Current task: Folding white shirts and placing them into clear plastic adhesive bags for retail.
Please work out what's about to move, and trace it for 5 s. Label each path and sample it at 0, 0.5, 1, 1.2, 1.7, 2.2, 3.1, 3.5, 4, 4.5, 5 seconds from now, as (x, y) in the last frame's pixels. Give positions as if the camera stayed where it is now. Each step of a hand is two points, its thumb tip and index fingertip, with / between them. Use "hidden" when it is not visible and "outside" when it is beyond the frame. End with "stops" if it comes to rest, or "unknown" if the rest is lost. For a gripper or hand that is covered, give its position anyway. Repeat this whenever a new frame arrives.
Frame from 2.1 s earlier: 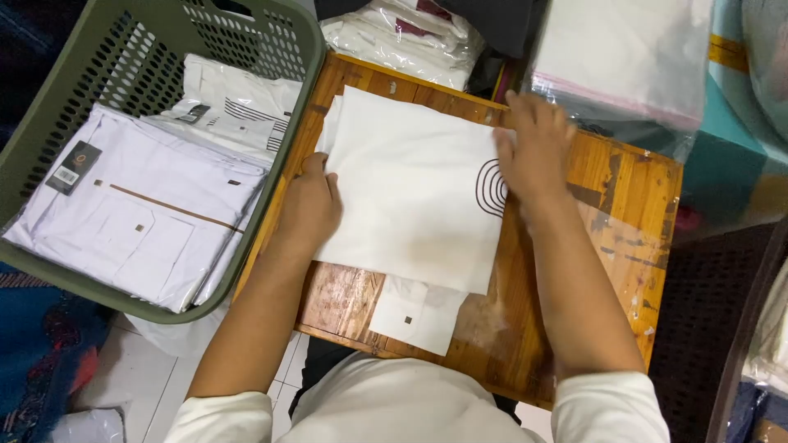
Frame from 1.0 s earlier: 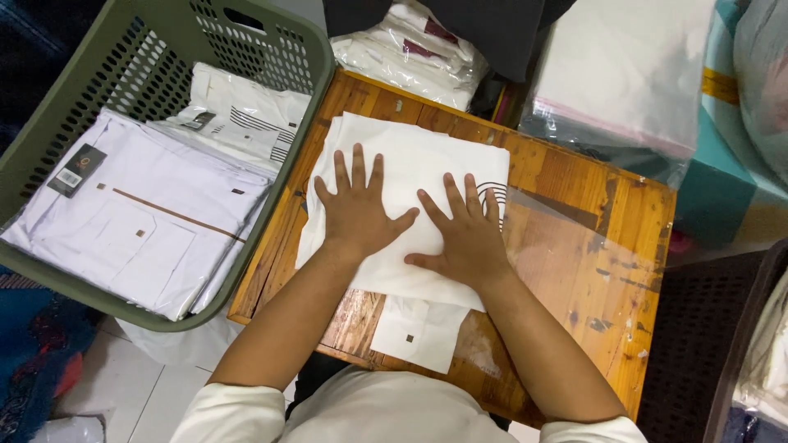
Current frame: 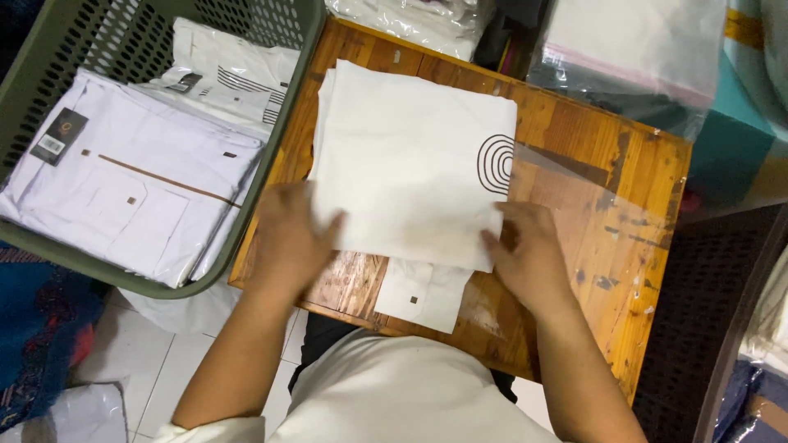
white shirt with dark stripes and tag: (415, 172) (416, 176) (421, 167) (412, 153) (448, 209) (474, 209) (503, 201) (499, 198) (496, 196) (494, 198) (489, 200)
left hand: (339, 215)/(312, 185) (355, 173)/(346, 161) (391, 154)/(385, 129) (409, 150)/(401, 127) (277, 236)/(200, 180) (416, 152)/(411, 139) (480, 238)/(482, 195) (530, 247)/(521, 226) (512, 256)/(517, 244) (493, 239)/(510, 211) (439, 196)/(408, 167)
right hand: (486, 235)/(498, 207) (359, 180)/(388, 146) (394, 211)/(404, 167) (427, 199)/(427, 161) (489, 181)/(516, 135) (552, 164)/(556, 158) (570, 234)/(561, 224) (556, 206)/(546, 204) (569, 225)/(572, 196) (501, 265)/(515, 223) (545, 226)/(584, 212)

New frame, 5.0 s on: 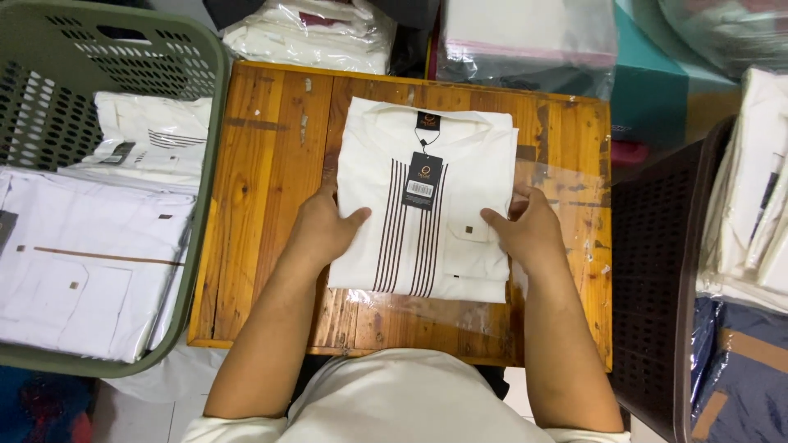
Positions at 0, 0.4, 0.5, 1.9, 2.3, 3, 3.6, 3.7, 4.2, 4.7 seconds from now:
white shirt with dark stripes and tag: (425, 201) (426, 200) (426, 201) (427, 207) (432, 206) (432, 211) (541, 209) (554, 214) (591, 221) (620, 258)
clear plastic adhesive bag: (505, 246) (505, 246) (505, 246) (505, 246) (505, 246) (505, 246) (470, 236) (455, 235) (389, 223) (391, 229)
left hand: (372, 209)/(340, 187) (368, 203)/(345, 191) (359, 199)/(349, 196) (385, 201)/(368, 177) (450, 243)/(431, 166) (415, 232)/(435, 175) (446, 268)/(450, 222) (415, 269)/(431, 219) (484, 255)/(497, 216) (496, 226)/(508, 191)
right hand: (484, 213)/(520, 191) (485, 207)/(505, 191) (487, 208)/(506, 191) (482, 204)/(496, 171) (419, 194)/(450, 172) (431, 208)/(453, 160) (548, 208)/(558, 176) (566, 220)/(576, 184) (605, 233)/(607, 201) (636, 271)/(633, 241)

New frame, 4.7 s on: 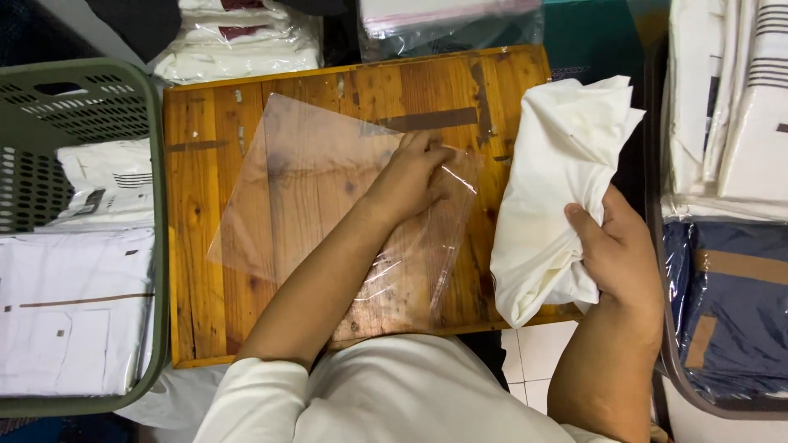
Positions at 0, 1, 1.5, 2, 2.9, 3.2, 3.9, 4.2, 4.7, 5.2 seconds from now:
white shirt with dark stripes and tag: (560, 197) (548, 207) (506, 214) (494, 226) (497, 189) (532, 237) (467, 251) (440, 237) (353, 193) (374, 215)
clear plastic adhesive bag: (351, 219) (360, 177) (300, 60) (373, 133) (372, 139) (382, 119) (396, 123) (375, 135) (320, 167) (330, 167)
left hand: (447, 193)/(451, 155) (406, 97)/(409, 97) (272, 136)/(231, 148) (317, 207)/(304, 211) (365, 212)/(365, 212) (374, 169)/(375, 157) (412, 202)/(399, 209) (418, 231)/(400, 238) (374, 267)/(359, 275) (374, 267)/(365, 270)
right hand: (575, 206)/(572, 177) (560, 215)/(569, 179) (526, 231)/(520, 215) (510, 243)/(502, 222) (517, 219)/(514, 178) (554, 288)/(565, 300) (490, 259)/(479, 213) (451, 228)/(441, 192) (364, 209)/(372, 189) (403, 235)/(422, 188)

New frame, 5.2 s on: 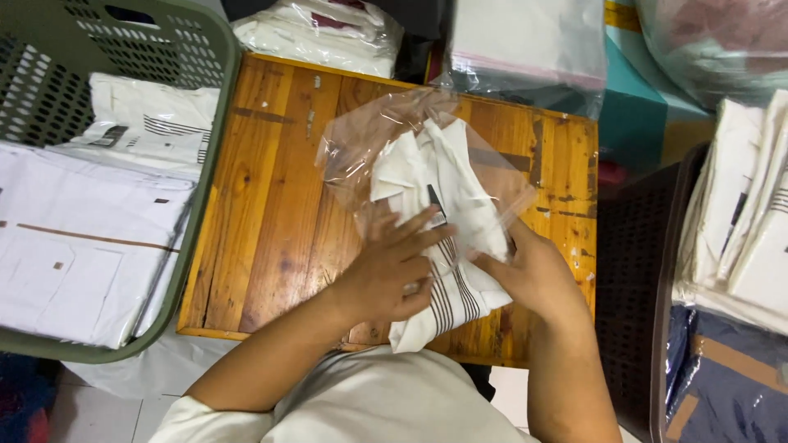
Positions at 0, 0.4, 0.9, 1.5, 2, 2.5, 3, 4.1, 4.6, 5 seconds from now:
white shirt with dark stripes and tag: (441, 234) (443, 258) (440, 264) (438, 264) (440, 266) (423, 222) (416, 215) (417, 201) (417, 193) (419, 184)
clear plastic adhesive bag: (419, 178) (413, 193) (426, 194) (440, 191) (436, 193) (427, 172) (417, 163) (418, 159) (418, 158) (421, 148)
left hand: (431, 282)/(420, 284) (395, 295)/(402, 297) (371, 191)/(365, 184) (395, 196)/(383, 181) (397, 237)/(378, 227) (375, 243)/(346, 185) (354, 228)/(338, 214) (355, 242)/(335, 216) (351, 241)/(337, 223) (358, 245)/(347, 207)
right hand: (471, 260)/(490, 221) (494, 263)/(535, 233) (498, 259)/(529, 211) (499, 234)/(502, 204) (504, 297)/(506, 263) (471, 253)/(498, 235) (481, 254)/(496, 226) (483, 237)/(496, 226) (471, 242)/(490, 231) (476, 230)/(496, 220)

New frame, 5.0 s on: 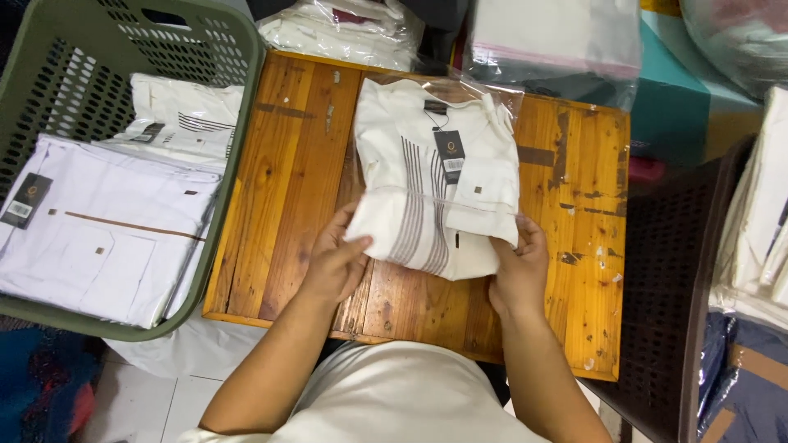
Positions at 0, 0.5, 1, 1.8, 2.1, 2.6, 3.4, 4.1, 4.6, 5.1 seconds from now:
white shirt with dark stripes and tag: (435, 178) (437, 180) (431, 173) (432, 164) (427, 169) (427, 175) (434, 172) (422, 162) (414, 161) (414, 185)
clear plastic adhesive bag: (437, 141) (438, 143) (436, 136) (435, 129) (430, 135) (431, 144) (435, 148) (427, 141) (418, 140) (416, 160)
left hand: (371, 238)/(362, 201) (417, 272)/(396, 208) (410, 243)/(389, 205) (398, 219)/(388, 194) (397, 221)/(357, 197) (404, 238)/(375, 211) (401, 250)/(373, 206) (412, 212)/(386, 172) (411, 225)/(396, 194) (374, 300)/(385, 296)
right hand: (493, 226)/(514, 216) (483, 261)/(499, 231) (439, 244)/(484, 207) (452, 221)/(465, 207) (466, 227)/(482, 212) (414, 276)/(427, 228) (425, 254)/(396, 212) (430, 229)/(398, 196) (426, 247)/(412, 189) (495, 225)/(509, 207)

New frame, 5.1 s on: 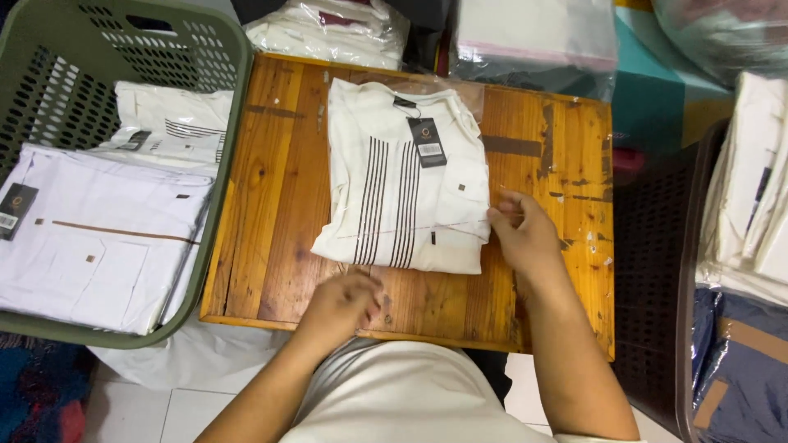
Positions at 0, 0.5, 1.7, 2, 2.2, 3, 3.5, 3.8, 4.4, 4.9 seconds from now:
white shirt with dark stripes and tag: (406, 178) (406, 177) (398, 177) (405, 180) (400, 188) (388, 218) (382, 220) (379, 217) (372, 219) (362, 224)
clear plastic adhesive bag: (408, 154) (407, 155) (407, 153) (414, 154) (404, 159) (399, 173) (394, 173) (389, 172) (382, 174) (366, 173)
left hand: (373, 294)/(384, 290) (447, 270)/(457, 233) (475, 175)/(467, 127) (480, 183)/(464, 117) (483, 199)/(460, 137) (463, 218)/(446, 165) (445, 205)/(430, 163) (440, 202)/(399, 163) (444, 213)/(426, 158) (427, 210)/(376, 176)
right hand: (488, 213)/(500, 196) (473, 232)/(488, 205) (463, 230)/(462, 225) (471, 234)/(470, 230) (521, 130)/(505, 136) (488, 105)/(507, 86) (449, 162)/(465, 145) (458, 149)/(460, 148) (429, 165)/(477, 136) (442, 152)/(450, 151)

